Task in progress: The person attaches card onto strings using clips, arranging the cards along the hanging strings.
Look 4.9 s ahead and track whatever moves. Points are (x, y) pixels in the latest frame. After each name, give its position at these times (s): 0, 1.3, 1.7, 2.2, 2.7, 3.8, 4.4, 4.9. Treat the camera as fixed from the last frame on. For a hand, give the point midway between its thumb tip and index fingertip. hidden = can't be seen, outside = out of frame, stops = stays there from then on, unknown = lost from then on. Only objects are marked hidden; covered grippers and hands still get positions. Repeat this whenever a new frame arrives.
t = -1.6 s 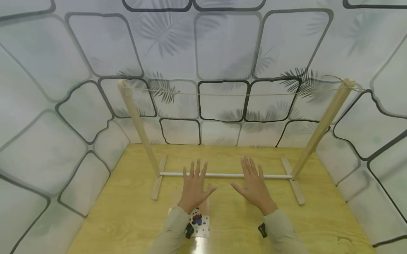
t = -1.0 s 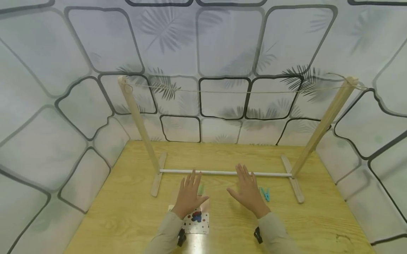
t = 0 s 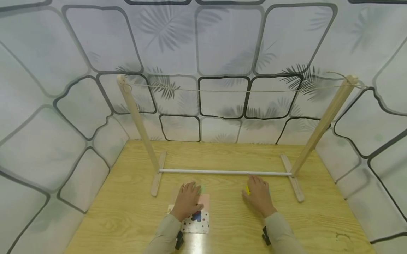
orange panda card: (198, 215) (198, 215) (198, 215) (198, 215) (199, 213) (204, 204) (207, 202) (208, 199)
left hand: (202, 195) (202, 199) (201, 199) (200, 197) (201, 194) (202, 184) (203, 184) (206, 183)
right hand: (245, 182) (246, 190) (246, 191) (247, 190) (248, 189) (247, 192) (248, 188) (246, 184)

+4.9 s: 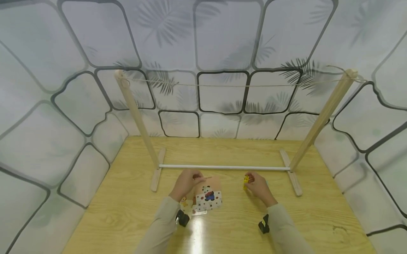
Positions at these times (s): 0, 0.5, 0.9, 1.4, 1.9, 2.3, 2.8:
orange panda card: (208, 194) (208, 179) (214, 167) (228, 151) (243, 134) (260, 119) (275, 112)
yellow clothespin: (246, 181) (249, 177) (253, 173) (271, 153) (294, 120) (311, 88) (308, 74)
left hand: (205, 179) (206, 167) (212, 156) (228, 139) (242, 121) (260, 106) (274, 96)
right hand: (245, 180) (247, 177) (251, 172) (271, 153) (299, 121) (317, 89) (313, 71)

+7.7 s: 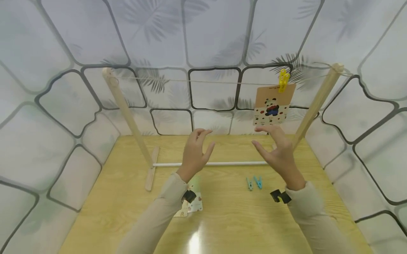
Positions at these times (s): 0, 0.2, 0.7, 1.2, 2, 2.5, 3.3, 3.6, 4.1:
pale green clothespin: (249, 183) (249, 183) (249, 183) (249, 183) (242, 180) stops
left hand: (213, 136) (204, 146) (187, 171) (180, 182) (178, 187) (179, 186) (177, 186) (171, 184) (171, 185)
right hand: (255, 134) (250, 150) (256, 165) (250, 180) (240, 181) stops

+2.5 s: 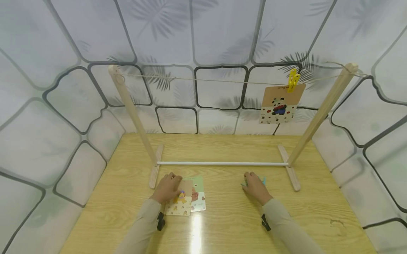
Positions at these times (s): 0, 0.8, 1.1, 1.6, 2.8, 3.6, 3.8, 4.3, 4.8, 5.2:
yellow lion card: (181, 198) (181, 198) (181, 198) (181, 198) (180, 196) (184, 193) (185, 191) (188, 170) (204, 147) (217, 130)
pale green clothespin: (245, 182) (245, 182) (244, 182) (245, 181) (244, 180) (242, 170) (240, 167) (236, 153) (238, 131) (245, 105)
left hand: (182, 185) (180, 184) (175, 182) (175, 183) (174, 185) (176, 181) (178, 178) (183, 160) (195, 140) (206, 123)
right hand: (243, 182) (244, 183) (243, 183) (243, 183) (243, 182) (239, 170) (237, 167) (233, 153) (236, 129) (243, 102)

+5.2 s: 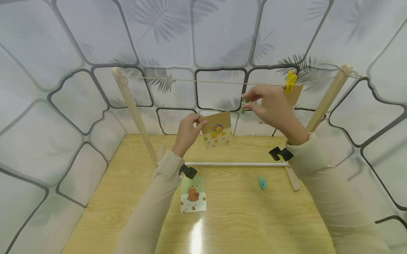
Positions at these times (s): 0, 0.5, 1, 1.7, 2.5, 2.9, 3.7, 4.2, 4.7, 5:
yellow lion card: (217, 130) (230, 114) (235, 109) (240, 105) stops
pale green clothespin: (244, 104) (249, 78) (246, 77) (243, 82) stops
left hand: (206, 123) (218, 107) (224, 100) (229, 96) (229, 98) (229, 98) (230, 99) (227, 99) (220, 109) (213, 126)
right hand: (242, 102) (250, 72) (248, 67) (243, 74) (244, 78) (243, 78) (243, 78) (246, 75) (262, 80) (265, 108)

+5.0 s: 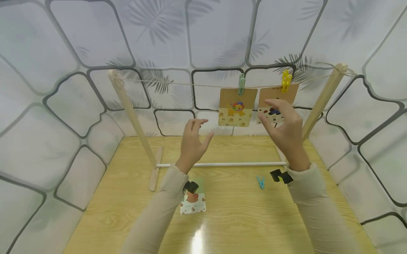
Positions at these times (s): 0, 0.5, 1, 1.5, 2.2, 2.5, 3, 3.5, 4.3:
blue clothespin: (261, 183) (261, 183) (261, 183) (261, 183) (260, 182) (260, 183) (258, 177) stops
left hand: (210, 127) (200, 155) (190, 172) (188, 181) (188, 184) (188, 184) (186, 183) stops
right hand: (262, 108) (261, 142) (263, 160) (262, 168) (261, 174) (260, 175) (258, 176) (257, 178) (254, 177)

